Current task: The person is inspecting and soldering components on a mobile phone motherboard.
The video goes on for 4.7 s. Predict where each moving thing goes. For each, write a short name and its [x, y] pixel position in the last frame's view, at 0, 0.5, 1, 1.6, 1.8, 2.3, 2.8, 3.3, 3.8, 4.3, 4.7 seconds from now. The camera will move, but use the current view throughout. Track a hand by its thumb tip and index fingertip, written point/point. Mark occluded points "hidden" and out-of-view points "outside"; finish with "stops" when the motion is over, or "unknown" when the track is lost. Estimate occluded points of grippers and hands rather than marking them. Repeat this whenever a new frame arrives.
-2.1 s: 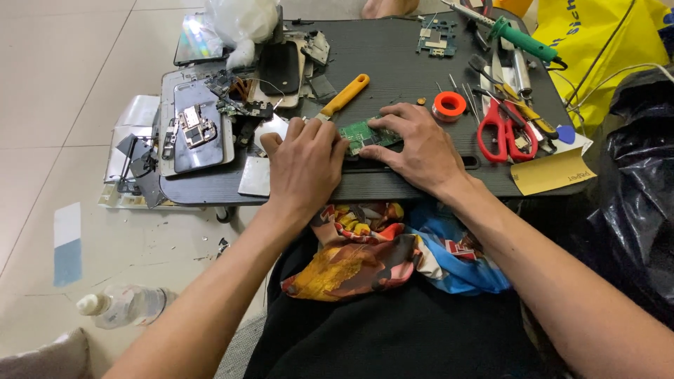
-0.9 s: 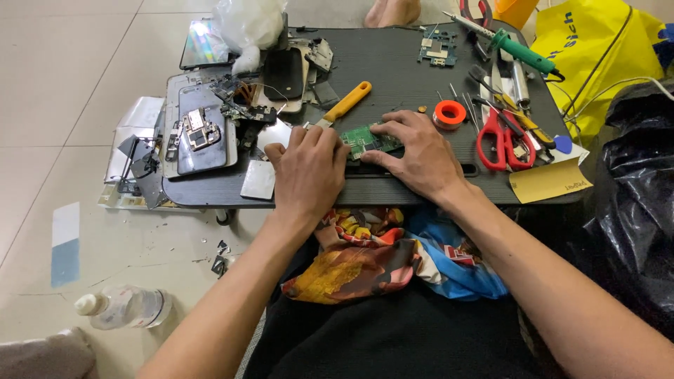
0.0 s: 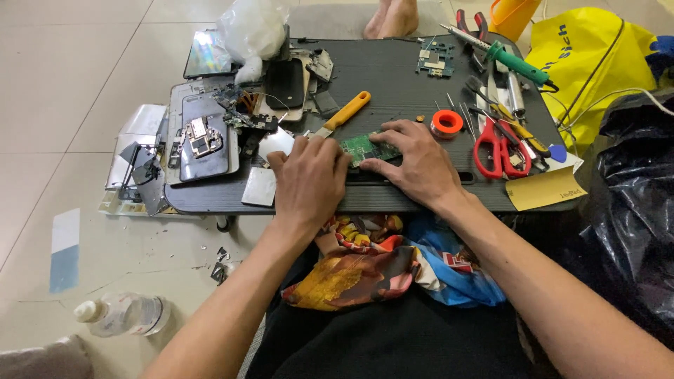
left hand: [349, 151]/[338, 161] [347, 155]/[338, 160] [342, 152]/[332, 156] [344, 156]/[336, 158] [343, 154]/[334, 157] [341, 156]/[333, 160] [339, 148]/[329, 156] [348, 139]/[337, 142] [350, 144]/[338, 148] stops
right hand: [363, 161]/[371, 139] [364, 161]/[372, 138] [364, 160]/[372, 138] [364, 161]/[372, 140] [364, 161]/[372, 139] [364, 162]/[372, 140] [365, 159]/[373, 138] [369, 161]/[394, 135] stops

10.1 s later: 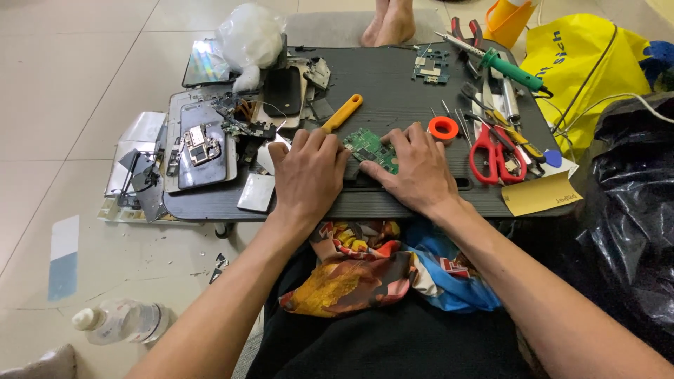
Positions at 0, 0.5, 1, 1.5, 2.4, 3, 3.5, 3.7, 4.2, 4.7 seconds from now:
left hand: [347, 148]/[335, 153] [347, 149]/[335, 152] [351, 152]/[336, 153] [353, 151]/[337, 147] [358, 161]/[341, 147] [342, 145]/[334, 138] [344, 140]/[339, 144] [345, 143]/[339, 146] [353, 149]/[341, 151] [355, 151]/[344, 153]
right hand: [364, 163]/[386, 143] [364, 162]/[387, 142] [364, 162]/[387, 142] [367, 161]/[385, 142] [374, 152]/[376, 145] [376, 156]/[382, 137] [374, 159]/[374, 139] stops

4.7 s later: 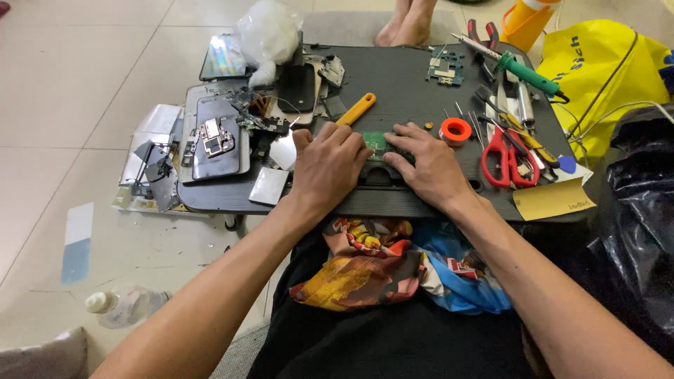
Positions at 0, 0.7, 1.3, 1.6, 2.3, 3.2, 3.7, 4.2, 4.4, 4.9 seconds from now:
right hand: [387, 156]/[386, 134] [388, 156]/[387, 135] [388, 153]/[387, 132] [388, 154]/[386, 133] [388, 155]/[385, 133] [390, 154]/[396, 139] stops

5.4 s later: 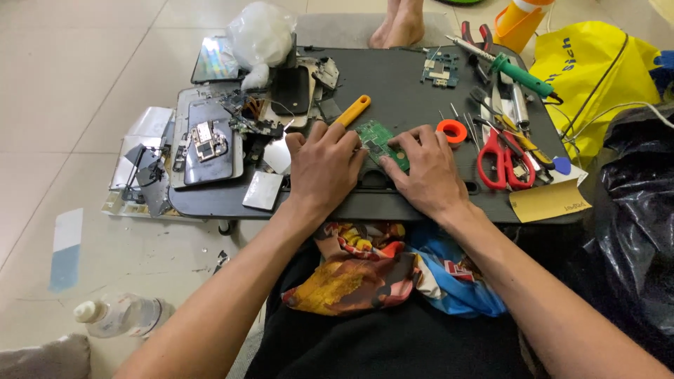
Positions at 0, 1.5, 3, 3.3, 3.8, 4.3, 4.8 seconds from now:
thin metal tweezers: hidden hidden [356, 157] [354, 157] [353, 154] [352, 153] [352, 139]
left hand: [363, 148]/[354, 150] [354, 149]/[343, 149] [361, 161]/[352, 153] [363, 158]/[355, 156] [362, 157]/[353, 155] [366, 154]/[353, 149] [350, 139]/[343, 137]
right hand: [385, 158]/[392, 145] [383, 159]/[393, 146] [373, 174]/[396, 145] [373, 176]/[396, 144] [371, 174]/[397, 143] [364, 174]/[399, 149] [371, 166]/[404, 133]

